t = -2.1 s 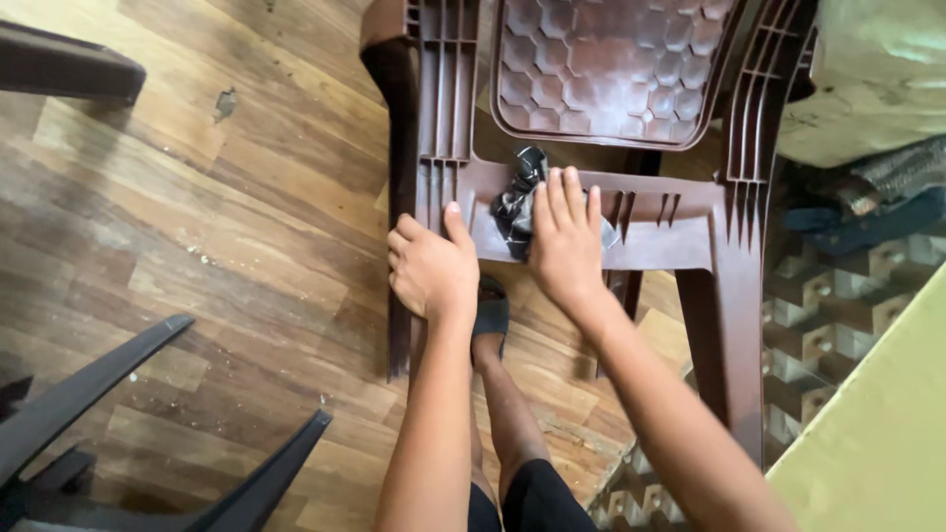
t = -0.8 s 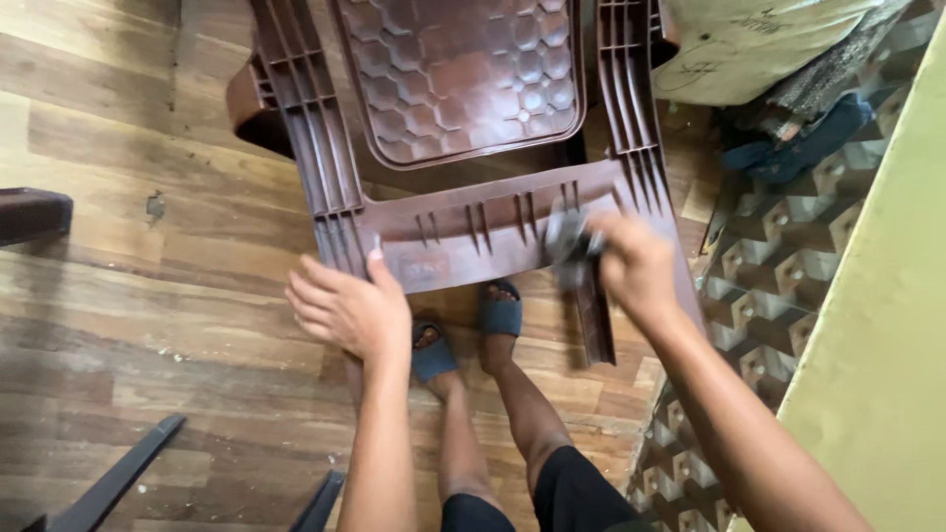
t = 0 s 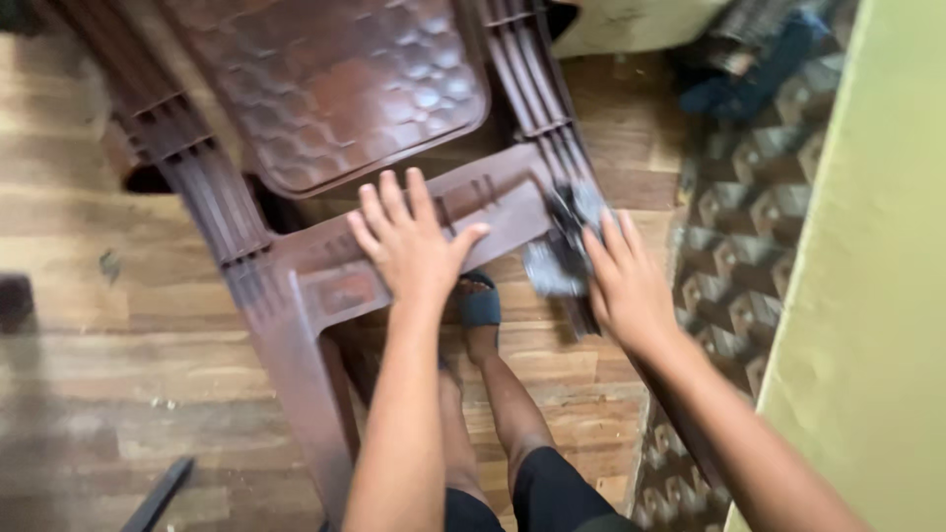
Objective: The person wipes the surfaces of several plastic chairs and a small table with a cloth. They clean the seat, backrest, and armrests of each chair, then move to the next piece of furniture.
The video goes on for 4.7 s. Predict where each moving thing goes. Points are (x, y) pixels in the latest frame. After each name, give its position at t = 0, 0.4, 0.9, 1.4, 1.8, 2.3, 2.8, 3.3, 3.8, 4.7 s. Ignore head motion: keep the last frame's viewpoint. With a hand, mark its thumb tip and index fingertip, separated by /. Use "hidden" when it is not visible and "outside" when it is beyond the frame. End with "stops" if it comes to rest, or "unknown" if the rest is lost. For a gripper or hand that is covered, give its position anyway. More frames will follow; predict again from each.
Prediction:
grey checked cloth: (563, 244) (583, 151) (709, 294) (614, 199) (583, 172) (721, 389) (649, 107) (487, 44) (498, 234) (553, 12)
brown plastic armchair: (377, 199) (366, 199) (370, 174) (416, 148) (413, 144) (428, 159) (519, 214) (557, 166) (576, 185) (588, 198)
left hand: (485, 231)/(408, 172) (520, 216)/(493, 157) (541, 212)/(529, 144) (500, 212)/(482, 153) (492, 216)/(481, 155) (510, 224)/(492, 162) (469, 214)/(433, 177) (413, 161)/(365, 132) (402, 146)/(379, 151) (424, 171)/(410, 190)
right hand: (597, 277)/(594, 233) (575, 223)/(593, 163) (711, 347)/(726, 299) (603, 258)/(583, 216) (573, 238)/(563, 206) (710, 455)/(704, 449) (651, 129)/(644, 115) (517, 90)/(490, 55) (530, 288)/(497, 271) (551, 63)/(568, 4)

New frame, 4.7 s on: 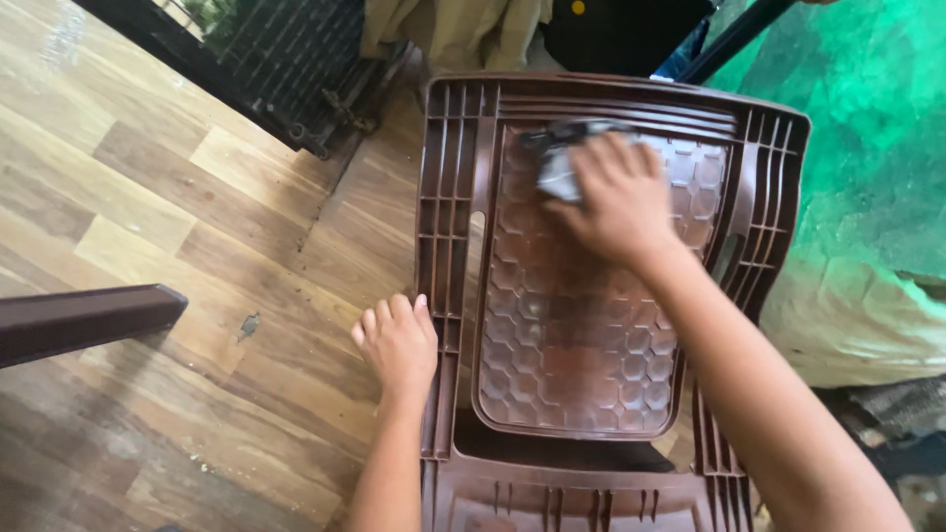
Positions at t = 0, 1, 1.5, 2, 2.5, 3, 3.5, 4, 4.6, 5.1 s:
grey checked cloth: (565, 157) (500, 183) (605, 228) (501, 210) (747, 169) (638, 338) (427, 313) (459, 363) (626, 517) (574, 222)
brown plastic armchair: (584, 340) (584, 351) (591, 338) (630, 361) (594, 363) (550, 336) (531, 304) (560, 325) (678, 443) (657, 418)
left hand: (420, 294)/(405, 307) (421, 301)/(407, 313) (417, 301)/(403, 316) (452, 320)/(437, 333) (426, 319)/(410, 333) (392, 315)/(379, 329) (341, 283)/(329, 296) (384, 284)/(361, 272) (499, 295)/(487, 294) (514, 310)/(495, 306)
right hand: (558, 205)/(581, 150) (478, 274)/(501, 208) (593, 293)/(605, 233) (489, 288)/(485, 235) (718, 210)/(747, 184) (616, 372)/(650, 351) (424, 381)/(423, 330) (484, 417)/(460, 382) outside/(659, 499) (626, 238)/(608, 184)

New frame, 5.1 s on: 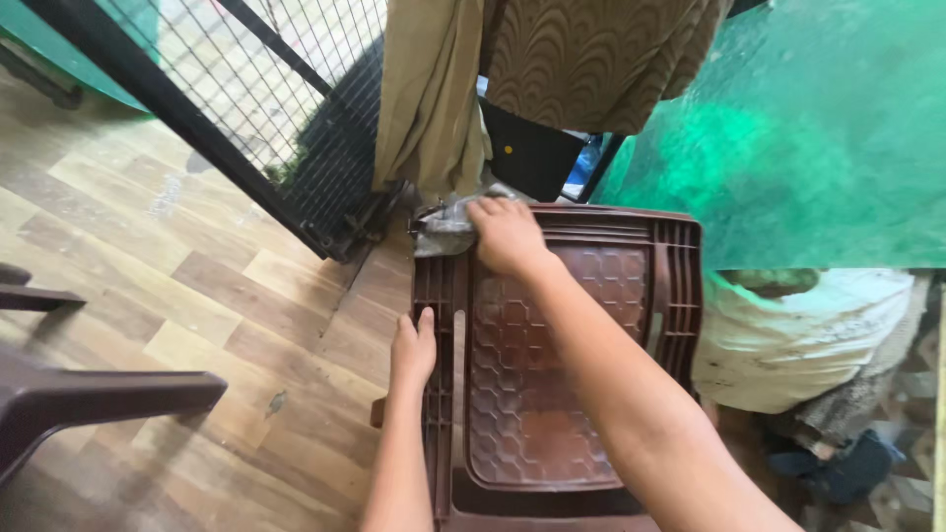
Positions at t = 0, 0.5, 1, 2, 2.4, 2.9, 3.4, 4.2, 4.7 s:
grey checked cloth: (451, 225) (565, 172) (592, 193) (625, 349) (896, 301) outside outside outside (842, 364)
brown plastic armchair: (550, 384) (564, 366) (578, 368) (569, 466) (562, 406) (562, 397) (538, 398) (551, 405) (504, 432)
left hand: (432, 309)/(421, 316) (430, 293)/(420, 305) (435, 317)/(426, 320) (371, 360)/(372, 367) (362, 349)/(372, 348) (256, 402)/(282, 361) (97, 380)/(229, 338) (138, 420)/(309, 360) outside
right hand: (484, 232)/(467, 200) (606, 178)/(615, 165) (629, 203)/(643, 198) (741, 361)/(751, 340) (923, 278)/(945, 282) outside outside/(551, 512) outside (820, 212)/(797, 208)

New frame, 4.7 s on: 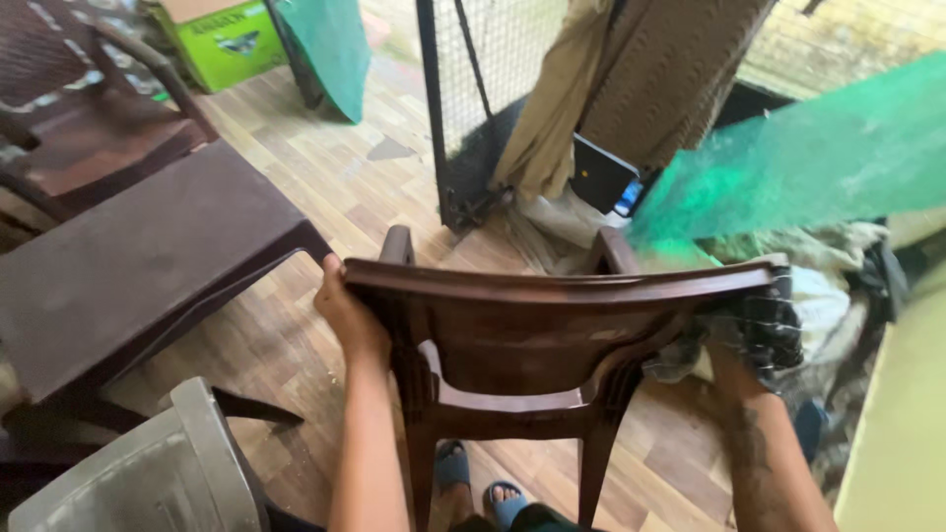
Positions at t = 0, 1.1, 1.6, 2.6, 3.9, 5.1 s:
grey checked cloth: (746, 328) (582, 307) (518, 338) (527, 372) (562, 221) (459, 160)
brown plastic armchair: (532, 362) (444, 271) (415, 227) (415, 227) (415, 227) (370, 216)
left hand: (327, 262)/(357, 280) (321, 366)/(342, 345) (425, 338)/(431, 340) (502, 341)/(514, 347) (518, 258)/(515, 255) (377, 221)/(367, 217)
right hand: (723, 227)/(717, 229) (539, 289)/(541, 287) (548, 340)/(550, 333) (515, 345)/(520, 354) (572, 218)/(571, 205) (461, 159)/(460, 146)

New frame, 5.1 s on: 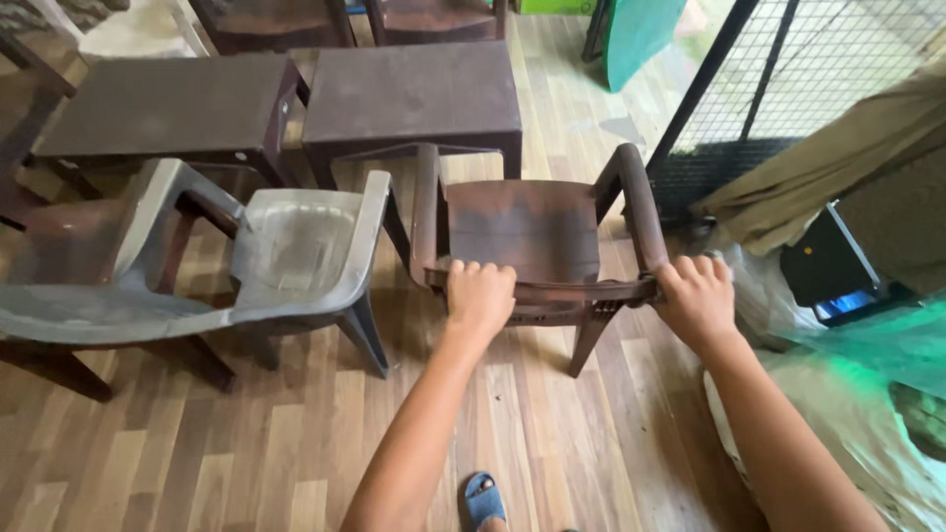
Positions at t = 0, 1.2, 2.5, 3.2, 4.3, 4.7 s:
grey checked cloth: (653, 288) (573, 333) (548, 323) (554, 328) (183, 332) (364, 344)
brown plastic armchair: (532, 259) (541, 267) (567, 268) (570, 282) (708, 226) (708, 226)
grey plastic armchair: (273, 266) (273, 266) (289, 299) (298, 308) (272, 286) (343, 285)
brown plastic armchair: (81, 273) (81, 273) (81, 273) (81, 273) (81, 273) (111, 284)
left hand: (511, 292)/(505, 283) (457, 337)/(418, 295) (441, 329)/(440, 327) (409, 362)/(387, 335) (98, 346)/(60, 316) (139, 350)/(135, 326)
right hand: (658, 287)/(666, 275) (576, 315)/(562, 296) (540, 327)/(565, 328) (543, 324)/(564, 322) (177, 331)/(185, 294) (355, 348)/(378, 323)

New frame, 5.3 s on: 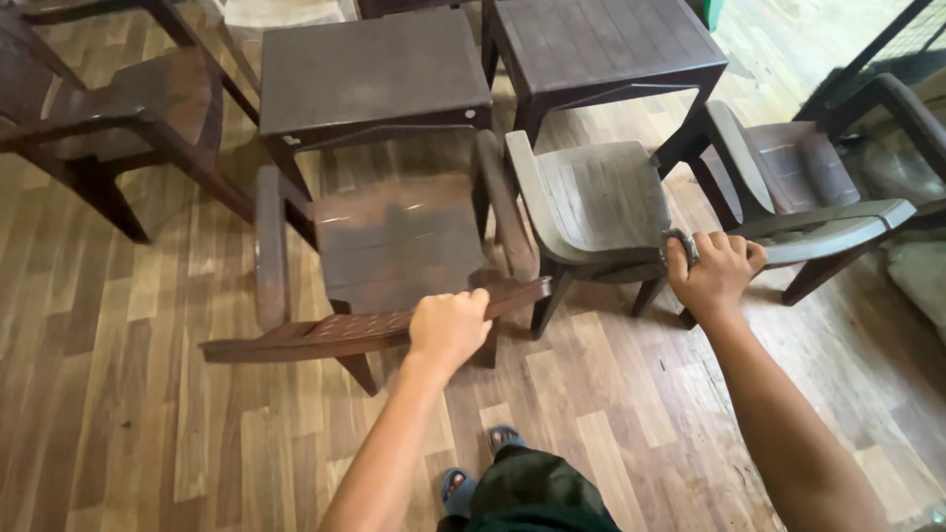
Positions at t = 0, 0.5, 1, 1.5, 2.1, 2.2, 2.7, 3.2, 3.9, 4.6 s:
grey checked cloth: (678, 247) (671, 227) (671, 238) (570, 323) (593, 329) (596, 285) (300, 230) (279, 201) (403, 141) (428, 187)
brown plastic armchair: (396, 273) (417, 264) (428, 255) (429, 263) (432, 274) (429, 264) (497, 285) stops
left hand: (492, 323)/(478, 309) (503, 311)/(490, 301) (423, 333)/(395, 290) (386, 349)/(367, 336) (410, 347)/(394, 332) (422, 345)/(400, 326) (294, 251)/(309, 249) (279, 175)/(306, 189) (405, 131)/(415, 154) (374, 89)/(376, 87)
right hand: (672, 243)/(692, 251) (667, 227)/(687, 225) (663, 231)/(674, 238) (580, 263)/(591, 261) (602, 264)/(615, 256) (587, 245)/(610, 233) (277, 188)/(288, 164) (267, 174)/(281, 172) (400, 153)/(426, 146) (424, 182)/(434, 190)

